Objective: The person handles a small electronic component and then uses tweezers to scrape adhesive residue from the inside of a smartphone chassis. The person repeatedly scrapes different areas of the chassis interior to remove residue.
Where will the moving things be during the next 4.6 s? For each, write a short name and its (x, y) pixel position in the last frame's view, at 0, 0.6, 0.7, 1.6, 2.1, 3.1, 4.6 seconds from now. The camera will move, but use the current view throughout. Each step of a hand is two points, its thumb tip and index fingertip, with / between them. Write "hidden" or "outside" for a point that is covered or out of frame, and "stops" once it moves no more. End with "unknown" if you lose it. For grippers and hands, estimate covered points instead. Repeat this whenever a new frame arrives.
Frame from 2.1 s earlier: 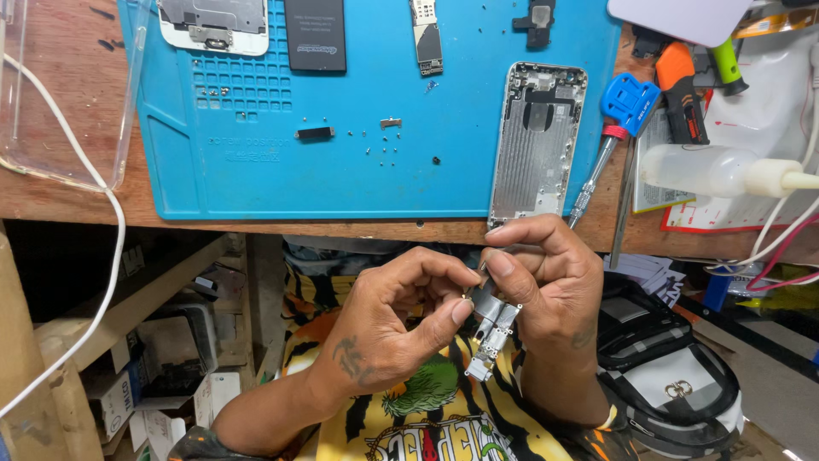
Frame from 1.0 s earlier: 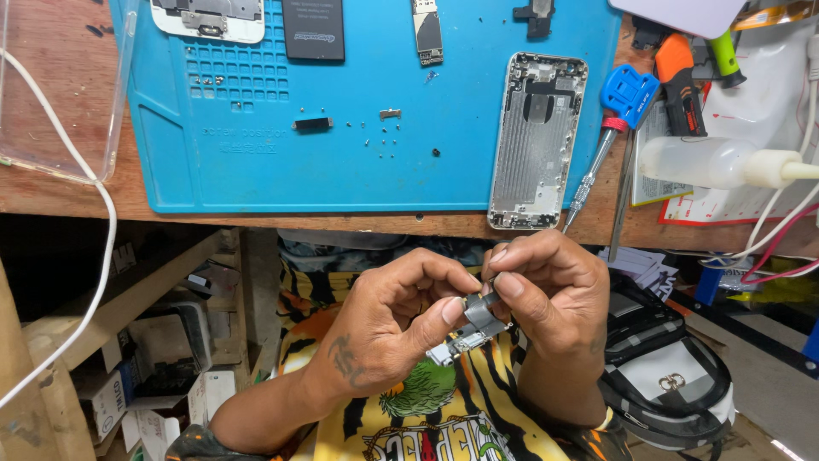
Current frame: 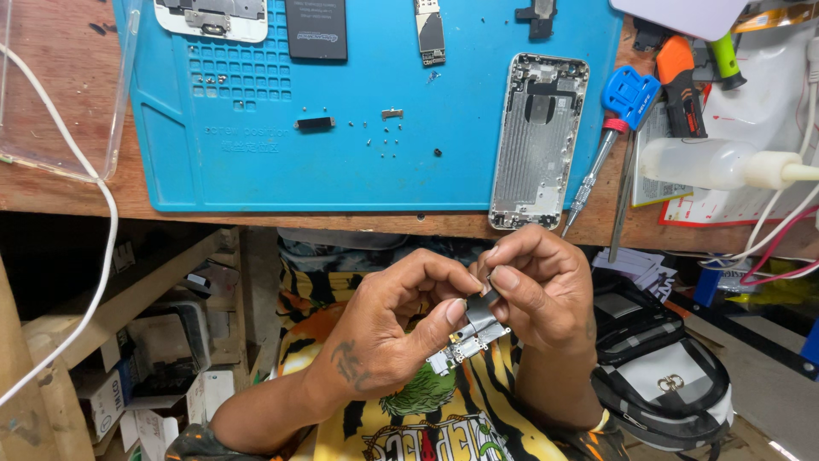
black charging-port flex cable: (473, 329) (470, 325) (468, 323) (467, 303) (469, 306) (473, 309) (480, 304)
left hand: (460, 311)/(469, 291) (460, 304)/(470, 292) (446, 311)/(469, 293) (449, 298)/(455, 287) (457, 306)/(447, 295) (459, 308)/(457, 295) (470, 307)/(461, 294)
right hand: (507, 275)/(498, 261) (505, 274)/(497, 259) (506, 281)/(506, 262) (487, 306)/(504, 305) (470, 314)/(498, 301) (502, 314)/(506, 295) (502, 311)/(518, 295)

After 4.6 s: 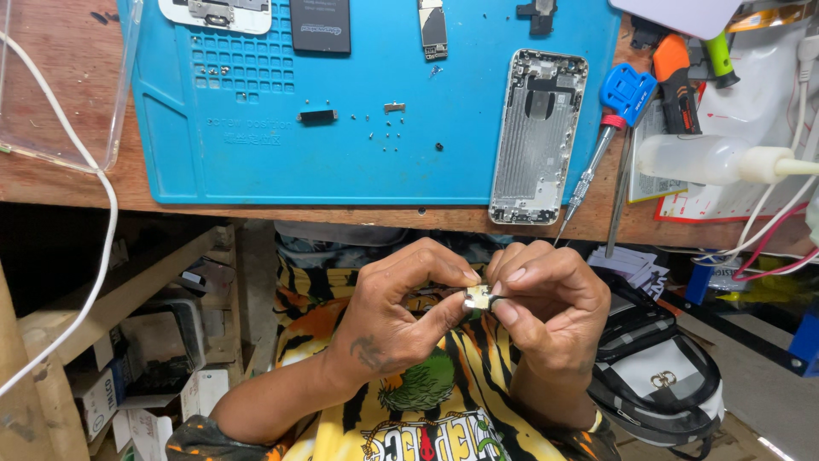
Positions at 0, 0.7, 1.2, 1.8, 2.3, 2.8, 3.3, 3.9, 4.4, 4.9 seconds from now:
black charging-port flex cable: (480, 297) (480, 291) (466, 291) (472, 282) (483, 278) (481, 265) (474, 271) (476, 271) (484, 304) (441, 288)
left hand: (470, 301)/(461, 288) (467, 290)/(463, 275) (469, 296)/(451, 303) (475, 295)/(463, 283) (456, 293)/(456, 298) (473, 282)/(469, 274) (466, 296)/(465, 257) (469, 277)/(462, 271) (477, 322)/(468, 311) (424, 312)/(426, 301)
right hand: (501, 304)/(517, 288) (502, 307)/(504, 287) (498, 275)/(498, 265) (499, 266)/(521, 254) (514, 250)/(537, 241) (518, 250)/(545, 247) (508, 261)/(529, 249) (505, 264)/(526, 243) (509, 295)/(524, 261) (464, 287)/(484, 255)

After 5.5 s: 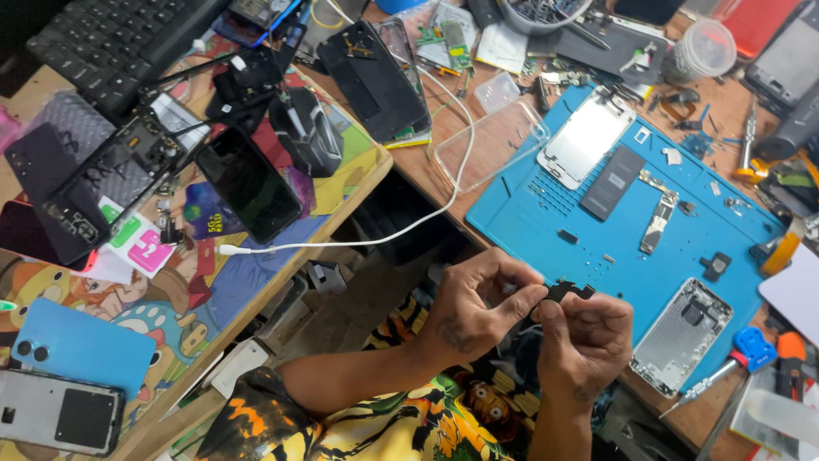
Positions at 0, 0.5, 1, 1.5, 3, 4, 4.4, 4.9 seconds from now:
black charging-port flex cable: (561, 292) (552, 286) (537, 285) (540, 291) (656, 357) (649, 372) (639, 366) (635, 364)
black charging-port flex cable: (168, 225) (168, 225) (178, 223) (135, 223) (625, 376) (619, 393) stops
left hand: (539, 291)/(537, 283) (450, 279)/(441, 246) (195, 245)/(173, 234) (124, 260)/(119, 255) (616, 390)/(595, 380) (586, 382)/(565, 395) (593, 385)/(569, 400) (587, 387)/(572, 400)
right hand: (551, 306)/(581, 300) (547, 299)/(570, 298) (541, 305)/(560, 300) (542, 310)/(562, 304) (621, 392)/(659, 368) (638, 407)/(655, 386) (638, 406)/(644, 383) (634, 405)/(639, 378)

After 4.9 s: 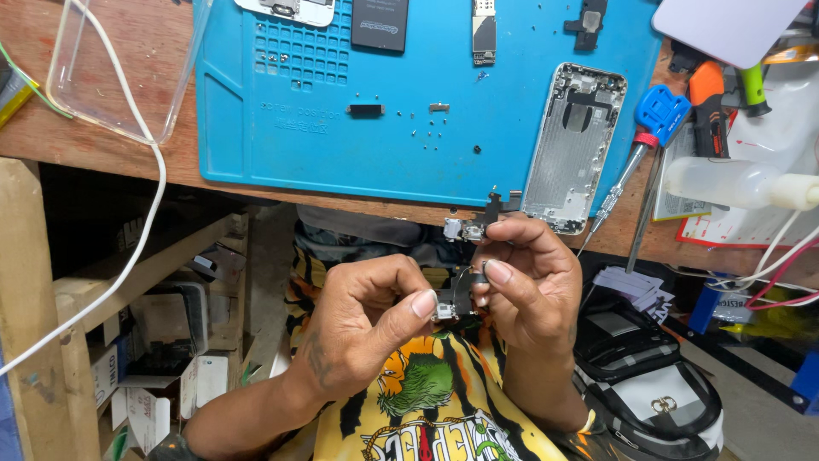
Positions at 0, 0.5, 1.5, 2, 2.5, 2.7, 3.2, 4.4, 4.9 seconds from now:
black charging-port flex cable: (485, 219) (476, 218) (478, 216) (497, 214) (508, 214) (506, 213) (501, 211) (533, 209) (545, 215)
black charging-port flex cable: (458, 295) (456, 295) (454, 296) (459, 297) (462, 295) (459, 295) (455, 290) (468, 282) (458, 276)
left hand: (428, 301)/(426, 318) (445, 295)/(459, 271) (435, 285)/(443, 268) (431, 283)/(438, 279) (436, 284)/(432, 299) (434, 284)/(431, 300) (429, 275)/(421, 308) (416, 274)/(415, 296) (451, 312)/(438, 251)
right hand: (499, 267)/(496, 231) (490, 269)/(489, 231) (495, 267)/(493, 230) (505, 269)/(511, 230) (508, 269)/(523, 230) (505, 270)/(516, 229) (502, 267)/(514, 224) (523, 262)/(545, 222) (514, 260)/(545, 231)

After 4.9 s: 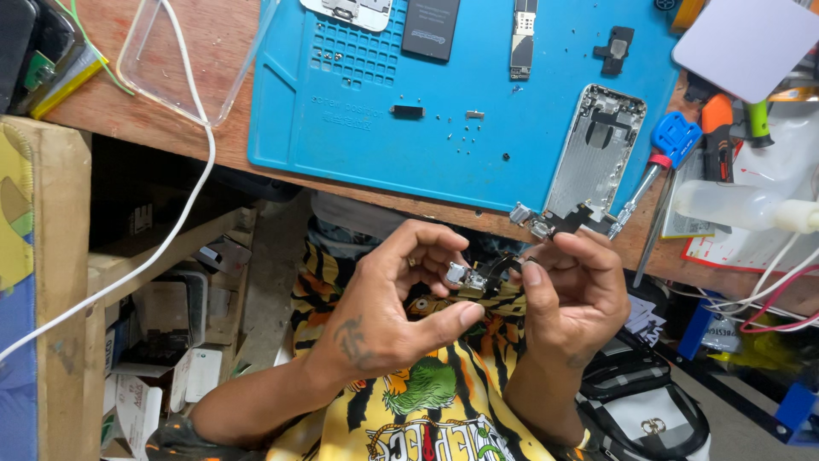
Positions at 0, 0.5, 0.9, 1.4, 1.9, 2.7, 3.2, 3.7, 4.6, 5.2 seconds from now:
black charging-port flex cable: (567, 223) (537, 231) (472, 254) outside outside hidden hidden hidden hidden hidden
black charging-port flex cable: (479, 277) (453, 262) (441, 287) (442, 266) (454, 268) (519, 278) (519, 292) (517, 288) (551, 289) (556, 261)
left hand: (474, 309)/(462, 251) (469, 269)/(459, 239) (435, 253)/(435, 234) outside outside (488, 282)/(482, 276) (513, 292)/(500, 297) (511, 289)/(502, 294) (461, 272)/(454, 268) (19, 330)/outside
right hand: (531, 265)/(563, 239) (507, 262)/(536, 248) (478, 279)/(501, 262) (495, 255)/(520, 239) (508, 257)/(537, 243) (558, 288)/(590, 265) (517, 301)/(532, 283) (520, 298)/(531, 282) (559, 291)/(565, 268) (566, 265)/(574, 253)

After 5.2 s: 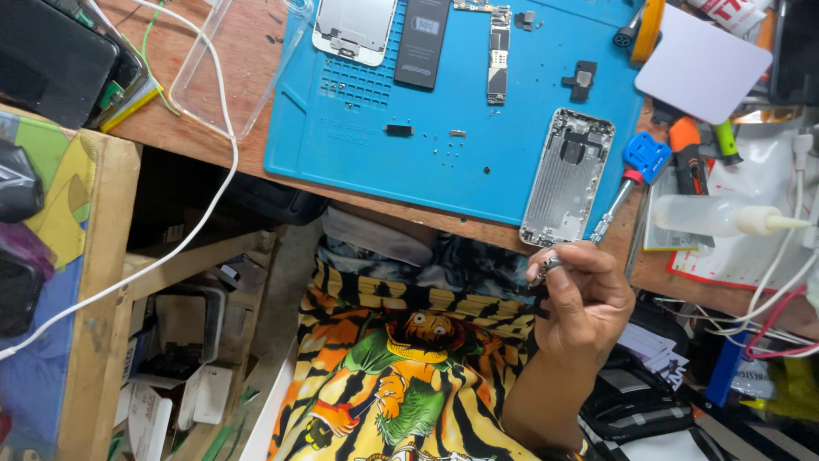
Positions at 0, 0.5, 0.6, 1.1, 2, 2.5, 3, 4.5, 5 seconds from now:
black charging-port flex cable: (545, 268) (564, 277) (565, 279) (544, 278) (519, 287) (491, 261) (489, 226) (481, 212) (475, 211)
long metal tweezers: (637, 233) (637, 233) (637, 233) (637, 233) (637, 233) (637, 233) (637, 233) (647, 246) (678, 277)
left hand: (100, 306)/(83, 301) (80, 336)/(64, 329) (84, 336)/(66, 330) (202, 324)/(180, 312) (513, 281)/(513, 274) (478, 246)/(481, 223) (476, 223)/(468, 199) (468, 232)/(462, 204) (536, 281)/(539, 268)
right hand: (554, 272)/(560, 260) (574, 281)/(586, 268) (577, 281)/(586, 270) (562, 277)/(571, 260) (524, 289)/(530, 266) (549, 301)/(563, 261) (592, 257)/(609, 242) (638, 288)/(654, 294) (691, 312)/(706, 315)

